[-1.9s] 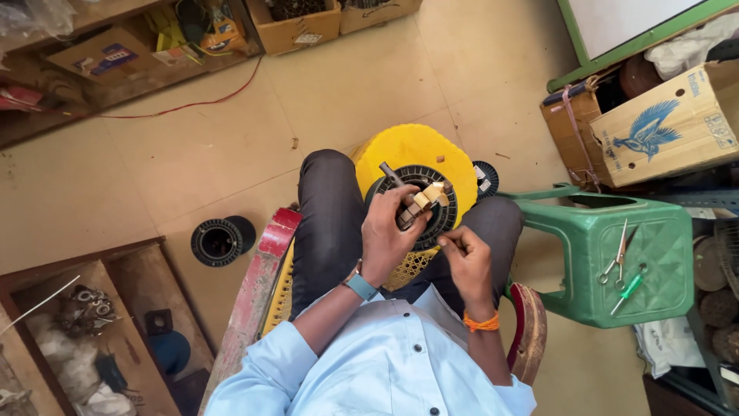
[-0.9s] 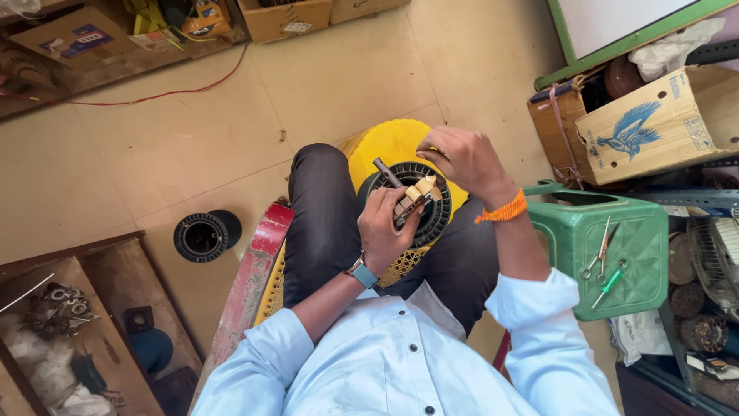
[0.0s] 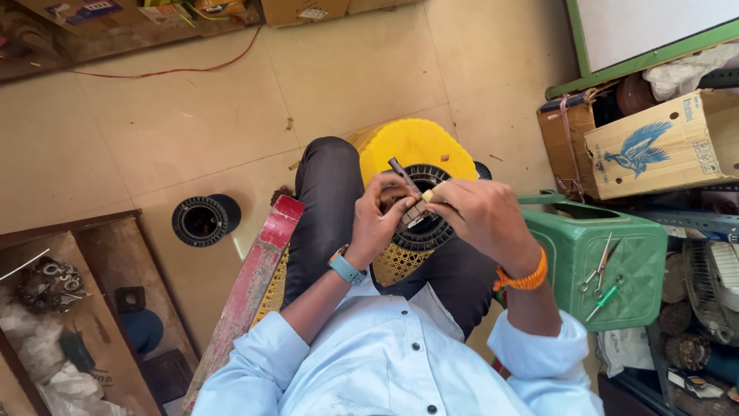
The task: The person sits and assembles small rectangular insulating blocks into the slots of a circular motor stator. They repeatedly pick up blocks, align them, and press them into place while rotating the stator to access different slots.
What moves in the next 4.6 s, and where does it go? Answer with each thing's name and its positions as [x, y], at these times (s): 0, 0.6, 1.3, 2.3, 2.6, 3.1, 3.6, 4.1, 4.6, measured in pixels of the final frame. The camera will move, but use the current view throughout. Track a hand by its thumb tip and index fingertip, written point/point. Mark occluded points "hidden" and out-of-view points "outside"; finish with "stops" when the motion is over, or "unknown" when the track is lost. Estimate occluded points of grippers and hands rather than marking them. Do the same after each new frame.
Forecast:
thin brown wire-guide stick: [435, 197] [452, 247] [468, 179] [470, 205] [471, 214] [450, 243] [471, 228] [466, 186] hidden
left hand: [407, 201]/[402, 183] [421, 215]/[416, 179] [426, 211]/[417, 191] [404, 196]/[392, 178] [409, 196]/[407, 188] [433, 214]/[424, 194] [426, 214]/[427, 188] [426, 208]/[423, 186] [424, 208]/[418, 171]
right hand: [428, 207]/[441, 203] [436, 239]/[438, 244] [454, 173]/[461, 172] [413, 188]/[424, 186] [446, 209]/[455, 205] [436, 234]/[436, 239] [455, 218]/[462, 214] [451, 182]/[460, 177] [425, 163]/[426, 155]

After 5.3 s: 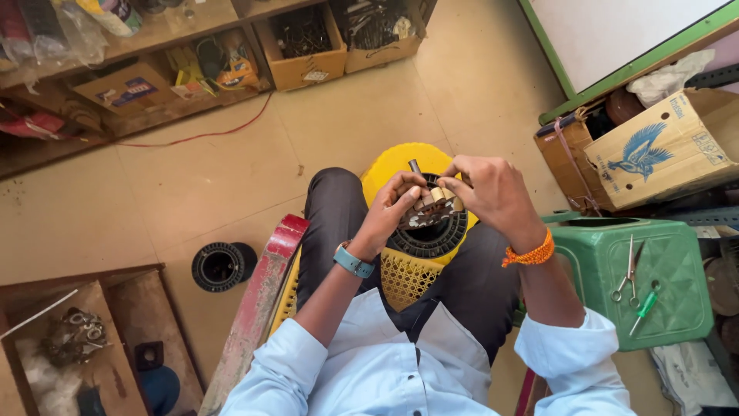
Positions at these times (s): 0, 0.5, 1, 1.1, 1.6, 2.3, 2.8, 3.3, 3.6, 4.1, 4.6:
thin brown wire-guide stick: hidden [450, 246] [478, 194] [476, 183] hidden hidden [466, 250] [499, 196] [495, 212] [483, 256] [474, 182]
left hand: [418, 190]/[424, 184] [439, 216]/[429, 196] [434, 214]/[425, 192] [435, 211]/[423, 188] [437, 210]/[421, 182] [416, 187]/[421, 181] [442, 214]/[431, 194] stops
right hand: [442, 180]/[450, 175] [435, 238]/[440, 235] [468, 192]/[473, 187] [461, 179]/[464, 175] [427, 170]/[428, 163] [451, 176]/[456, 176] [450, 242]/[453, 245] [485, 192]/[484, 187] [478, 206]/[479, 203] [469, 251]/[471, 249] [457, 177]/[461, 175]

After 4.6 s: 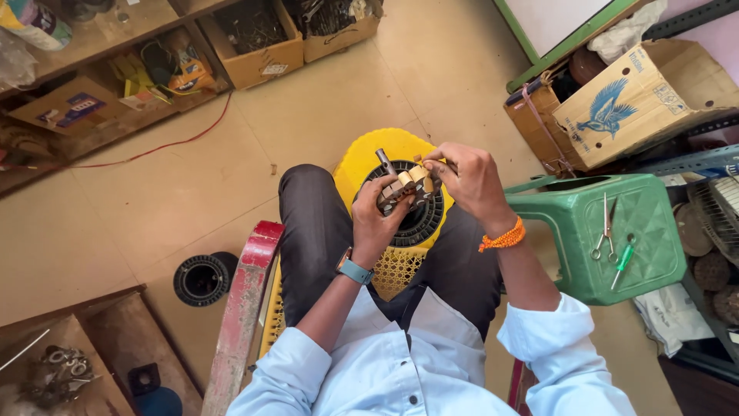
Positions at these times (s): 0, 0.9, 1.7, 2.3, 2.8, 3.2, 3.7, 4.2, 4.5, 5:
thin brown wire-guide stick: [445, 163] hidden [439, 235] [452, 159] hidden hidden hidden [439, 236] [479, 216] [444, 156]
left hand: [412, 197]/[395, 178] [390, 181]/[391, 168] [417, 203]/[405, 181] [413, 196]/[399, 178] [413, 195]/[399, 179] [383, 175]/[377, 157] [408, 196]/[401, 180] [419, 205]/[403, 176] [414, 197]/[402, 176] [412, 194]/[396, 177]
right hand: [427, 160]/[430, 157] [397, 173]/[405, 165] [423, 226]/[428, 223] [432, 157]/[438, 154] [400, 153]/[400, 145] [387, 160]/[386, 153] [419, 182]/[421, 175] [423, 229]/[425, 224] [462, 211]/[462, 205] [426, 156]/[428, 151]

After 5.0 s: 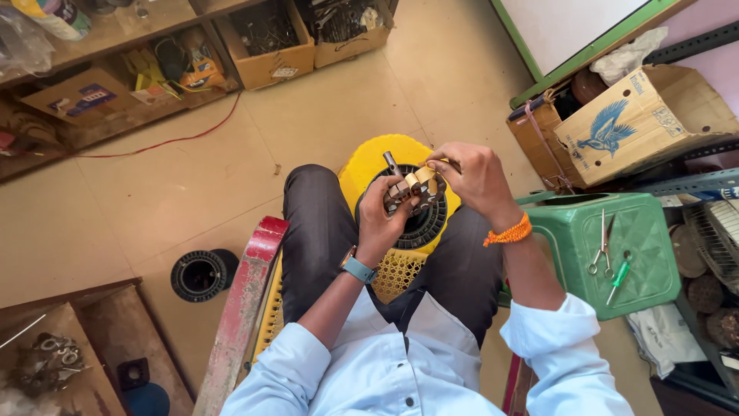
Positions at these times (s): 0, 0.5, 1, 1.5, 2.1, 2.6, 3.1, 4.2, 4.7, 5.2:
thin brown wire-guide stick: [449, 163] [412, 145] [423, 164] [437, 187] [451, 230] [457, 172] hidden hidden [434, 229] hidden
left hand: [416, 198]/[401, 182] [418, 202]/[405, 179] [402, 185]/[402, 174] [414, 197]/[402, 172] [423, 204]/[409, 180] [418, 195]/[403, 178] [402, 186]/[398, 173] [410, 186]/[415, 173] [398, 187]/[399, 172] [403, 201]/[387, 179]
right hand: [432, 162]/[434, 158] [407, 152]/[407, 143] [411, 166]/[423, 161] [423, 182]/[424, 175] [439, 224]/[437, 220] [442, 167]/[442, 160] [416, 158]/[414, 151] [421, 183]/[426, 180] [417, 219]/[421, 223] [423, 246]/[428, 244]

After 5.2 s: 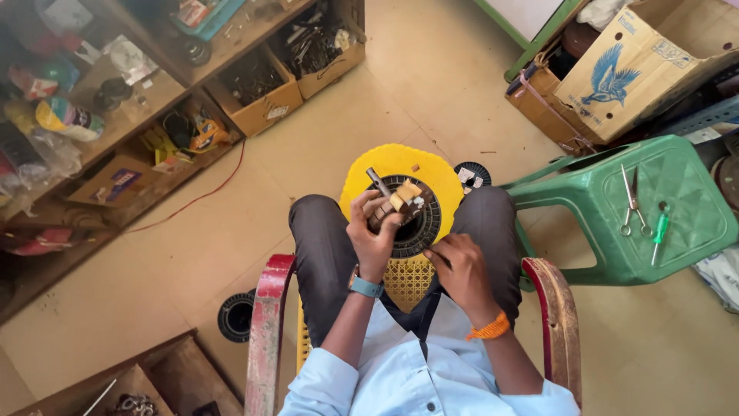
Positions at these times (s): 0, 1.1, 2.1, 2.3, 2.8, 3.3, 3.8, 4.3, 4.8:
left hand: [396, 211]/[377, 193] [404, 204]/[383, 174] [405, 197]/[377, 168] [405, 201]/[380, 171] [405, 205]/[383, 175] [399, 203]/[400, 184] [396, 212]/[373, 176] [395, 217]/[351, 170] [386, 221]/[337, 176]
right hand: [428, 249]/[433, 246] [413, 195]/[415, 195] [433, 185]/[429, 182] [413, 174]/[414, 170] [411, 172]/[413, 174] [427, 181]/[419, 187] [435, 186]/[426, 192] [437, 194]/[428, 199] [432, 196]/[423, 200]

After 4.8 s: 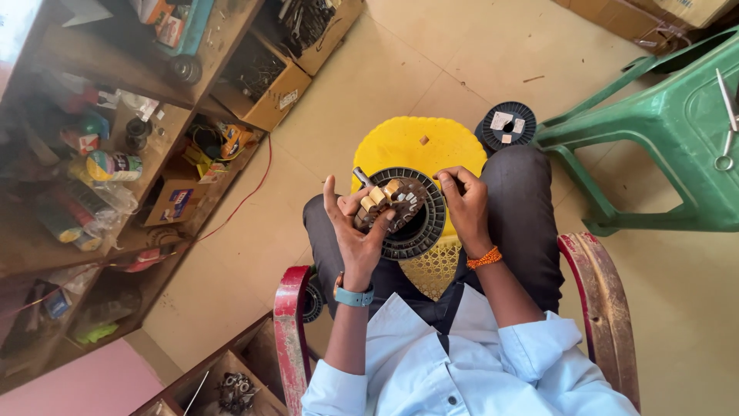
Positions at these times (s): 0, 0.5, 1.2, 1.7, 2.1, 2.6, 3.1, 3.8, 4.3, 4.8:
motor stator with shaft and tan inserts: [390, 205] [387, 204] [389, 197] [395, 194] [395, 196] [397, 197] [395, 196] [405, 193] [396, 198] [391, 205]
left hand: [392, 213]/[328, 179] [392, 211]/[329, 183] [414, 198]/[355, 166] [422, 195]/[360, 165] [424, 196]/[359, 165] [425, 197]/[359, 166] [425, 196]/[365, 167] [424, 197]/[367, 173] [405, 215]/[374, 174] [381, 215]/[339, 181]
right hand: [442, 172]/[435, 176] [455, 166]/[448, 171] [397, 188]/[399, 181] [405, 181]/[409, 174] [405, 182]/[409, 175] [407, 181]/[412, 174] [404, 181]/[407, 173] [433, 182]/[437, 177] [475, 199]/[477, 196] [446, 215]/[444, 202]

